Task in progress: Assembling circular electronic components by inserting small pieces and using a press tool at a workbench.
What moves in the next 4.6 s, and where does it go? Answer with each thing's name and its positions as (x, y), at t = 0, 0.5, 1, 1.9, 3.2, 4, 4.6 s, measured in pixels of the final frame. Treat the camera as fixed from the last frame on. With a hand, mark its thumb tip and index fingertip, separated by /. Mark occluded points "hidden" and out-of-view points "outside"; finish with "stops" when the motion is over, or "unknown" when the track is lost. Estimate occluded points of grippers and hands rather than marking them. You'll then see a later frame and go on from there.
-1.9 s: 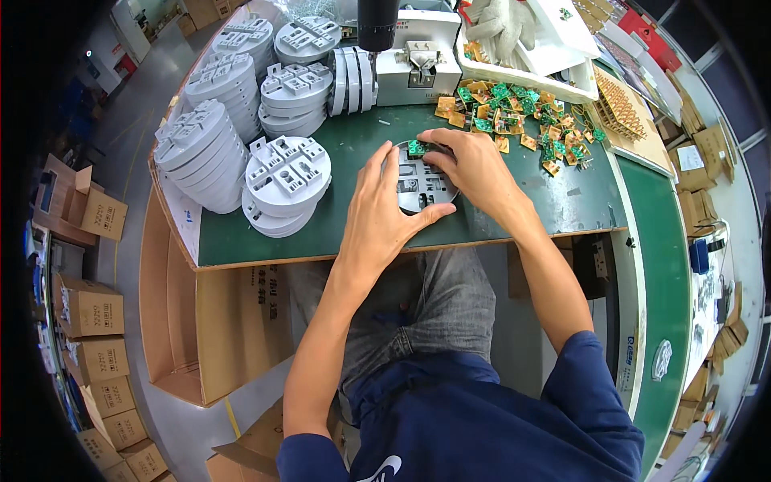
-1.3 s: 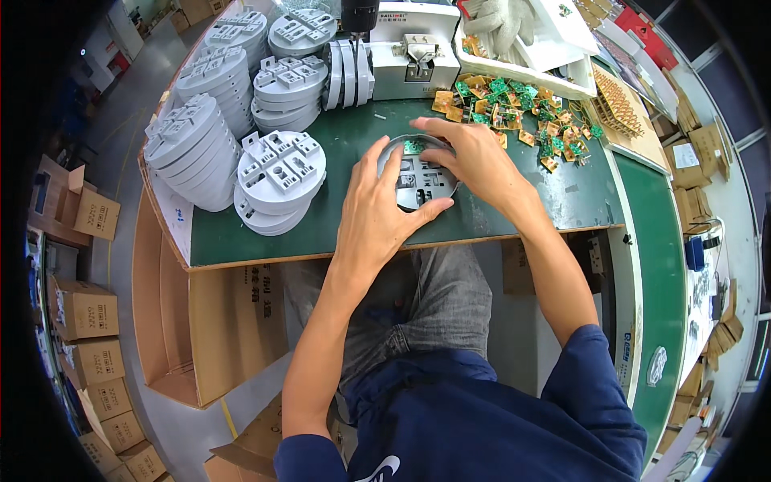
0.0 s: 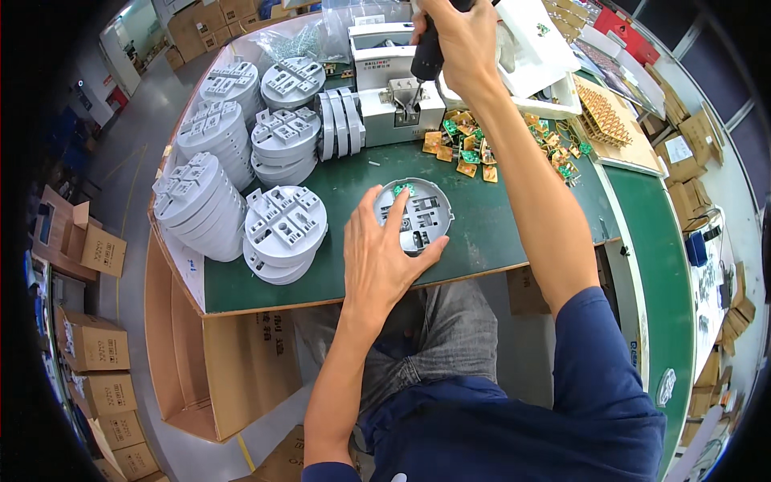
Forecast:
round gray plastic housing: (413, 216) (413, 215) (412, 215) (413, 214) (410, 211) (584, 167) (655, 245)
round gray plastic housing: (286, 221) (286, 221) (286, 221) (286, 221) (290, 214) (286, 219) (330, 222)
black electric screwdriver: (436, 36) (426, 58) (462, 84) (424, 105) (370, 55) (347, 57) (347, 57)
left hand: (434, 241)/(401, 195) (434, 241)/(403, 194) (436, 240)/(403, 194) (433, 238)/(391, 193) (328, 225)/(259, 194) (327, 239)/(246, 193) (351, 242)/(312, 220)
right hand: outside outside/(402, 4) (429, 28)/(427, 9) (379, 79)/(385, 79) (363, 80)/(371, 46) (607, 167)/(600, 157) (674, 226)/(684, 221)

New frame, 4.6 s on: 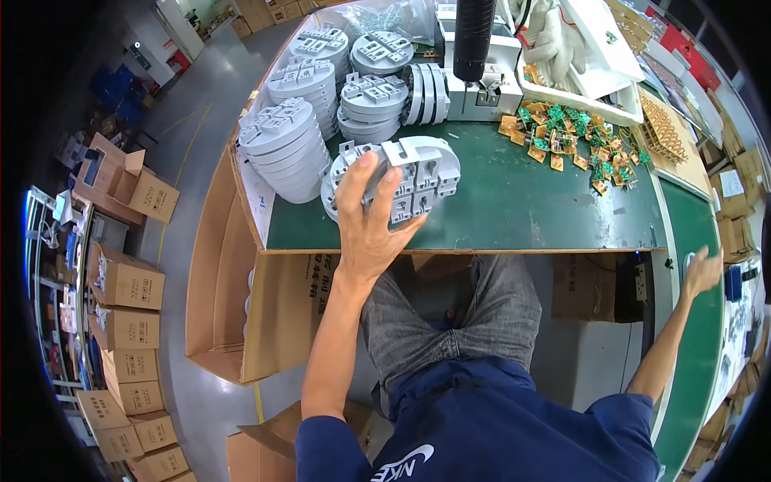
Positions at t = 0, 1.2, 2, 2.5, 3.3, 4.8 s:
round gray plastic housing: (692, 265) (699, 301) stops
round gray plastic housing: (407, 178) (464, 180) (471, 186) stops
small green circuit board: hidden (525, 133) (511, 172) (504, 187) (509, 202) (466, 166)
left hand: (419, 204)/(397, 169) (451, 168)/(473, 183) (502, 188)/(495, 172) (490, 203)/(490, 182) (484, 209)/(487, 197) (496, 215)/(454, 164)
right hand: (711, 248)/(721, 245) (521, 143)/(527, 128) (502, 189)/(498, 159) (505, 197)/(495, 168) (505, 214)/(493, 185) (482, 179)/(477, 159)

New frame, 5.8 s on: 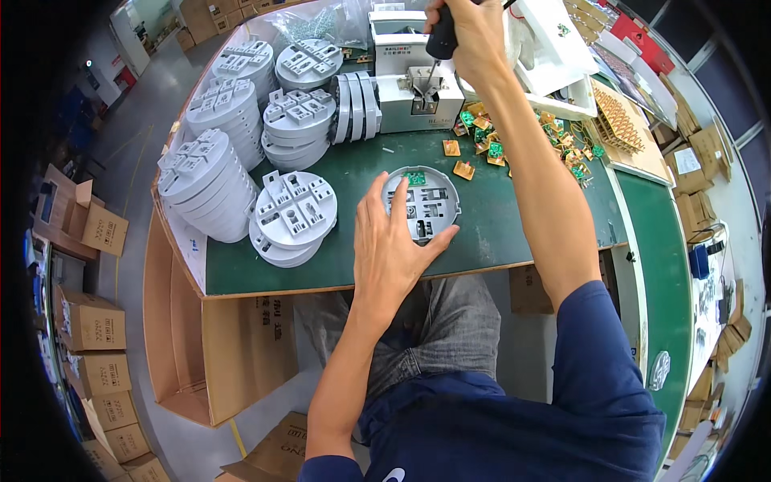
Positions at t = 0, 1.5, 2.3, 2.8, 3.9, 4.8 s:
round gray plastic housing: (420, 205) hidden (421, 204) (419, 204) (643, 201) (680, 333)
round gray plastic housing: (295, 206) (295, 206) (295, 206) (295, 206) (313, 213) (368, 234)
black electric screwdriver: (449, 24) (442, 88) (432, 86) (416, 43) (383, 28) (383, 28)
right hand: outside (400, 81)/(401, 53) (389, 90)/(392, 57) (383, 43)/(388, 29) (659, 207)/(656, 202) (452, 158)/(449, 134)

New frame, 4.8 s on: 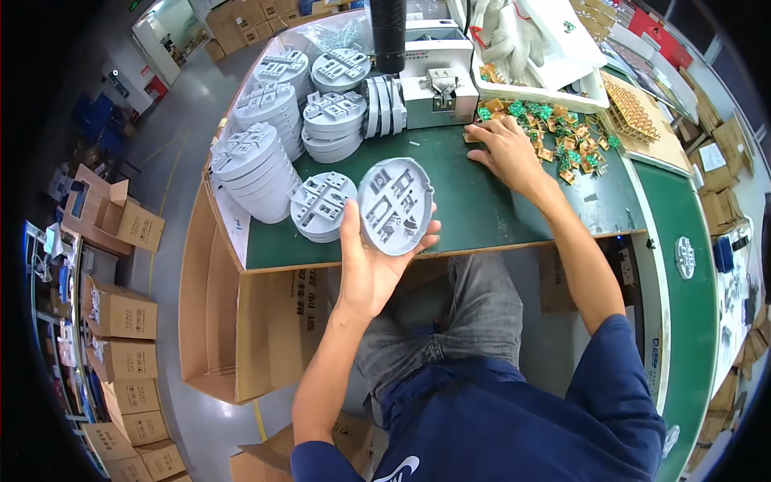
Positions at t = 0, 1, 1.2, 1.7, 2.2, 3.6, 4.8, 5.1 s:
round gray plastic housing: (395, 206) (429, 194) stops
small green circuit board: (471, 137) (468, 166) (456, 176) (451, 176) (466, 183) (452, 159) (425, 172) (425, 173)
left hand: (366, 206)/(405, 188) (447, 183)/(434, 163) (449, 187)/(446, 171) (446, 198)/(445, 184) (455, 206)/(450, 192) (442, 211)/(410, 164) (458, 220)/(419, 177) (458, 220)/(419, 176)
right hand: (474, 152)/(471, 129) (476, 158)/(461, 153) (465, 166)/(451, 161) (465, 176)/(442, 170) (475, 191)/(455, 169) (460, 173)/(462, 154) (458, 188)/(439, 171) (460, 188)/(439, 171)

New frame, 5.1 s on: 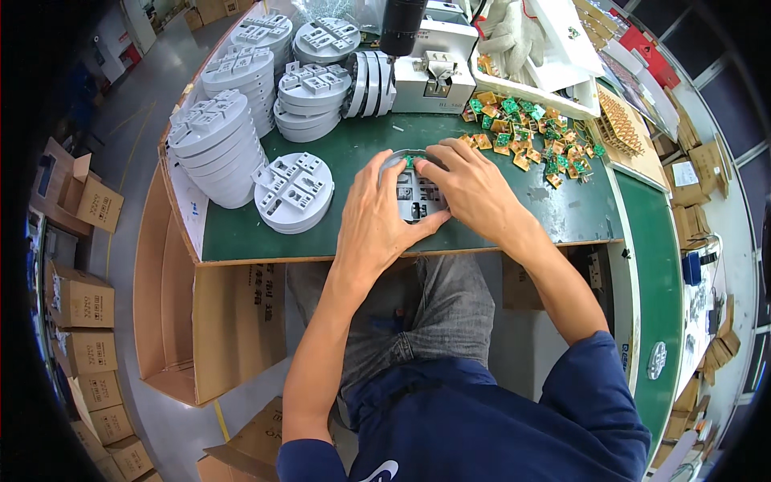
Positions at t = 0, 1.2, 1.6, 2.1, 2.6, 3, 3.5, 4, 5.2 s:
round gray plastic housing: (414, 188) (419, 184) (417, 183) (418, 183) (419, 184) (412, 181) (412, 181) (495, 133) (682, 314)
round gray plastic housing: (293, 188) (293, 188) (293, 188) (293, 188) (293, 188) (293, 188) (298, 184) (315, 191) (381, 168)
black electric screwdriver: (402, 27) (476, 11) (472, 35) (454, 56) (438, 61) (439, 46) (397, 13) stops
left hand: (439, 215)/(400, 164) (438, 212)/(397, 163) (438, 212)/(396, 162) (440, 211)/(398, 159) (440, 212)/(398, 161) (430, 205)/(386, 154) (335, 193)/(267, 169) (358, 207)/(284, 174) (323, 151)/(386, 155)
right hand: (444, 181)/(423, 160) outside outside (411, 51)/(421, 23) (390, 68)/(402, 48) (398, 43)/(404, 25) (402, 90)/(420, 54) (509, 152)/(514, 134) (465, 153)/(458, 130)

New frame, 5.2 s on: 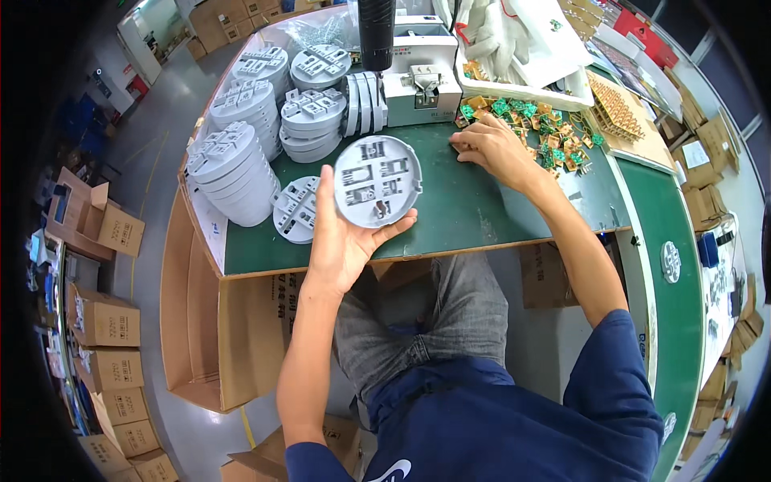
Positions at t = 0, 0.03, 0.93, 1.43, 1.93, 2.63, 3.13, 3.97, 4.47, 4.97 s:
round gray plastic housing: (377, 181) (378, 181) (417, 183) (417, 183) (417, 183) (417, 185) (418, 185) (421, 187) (422, 187) hidden
black electric screwdriver: (376, 33) (376, 33) (376, 33) (376, 33) (376, 33) (376, 33) (376, 33) (355, 28) (435, 24) (434, 24)
small green circuit board: (459, 146) (461, 146) (443, 161) (424, 171) (444, 185) (431, 150) (411, 163) (413, 164) (413, 164) hidden
left hand: (322, 171)/(381, 169) (322, 167)/(382, 167) (433, 176)/(432, 170) (423, 187)/(408, 170) (425, 196)/(423, 178) (432, 207)/(384, 159) (444, 211)/(389, 158) (444, 209)/(398, 169) (444, 212)/(400, 169) unknown
right hand: (460, 158)/(451, 136) (460, 158)/(451, 136) (444, 178)/(437, 143) (437, 182)/(426, 158) (448, 195)/(436, 165) (437, 165)/(435, 143) (422, 167)/(415, 149) outside outside outside/(422, 1)

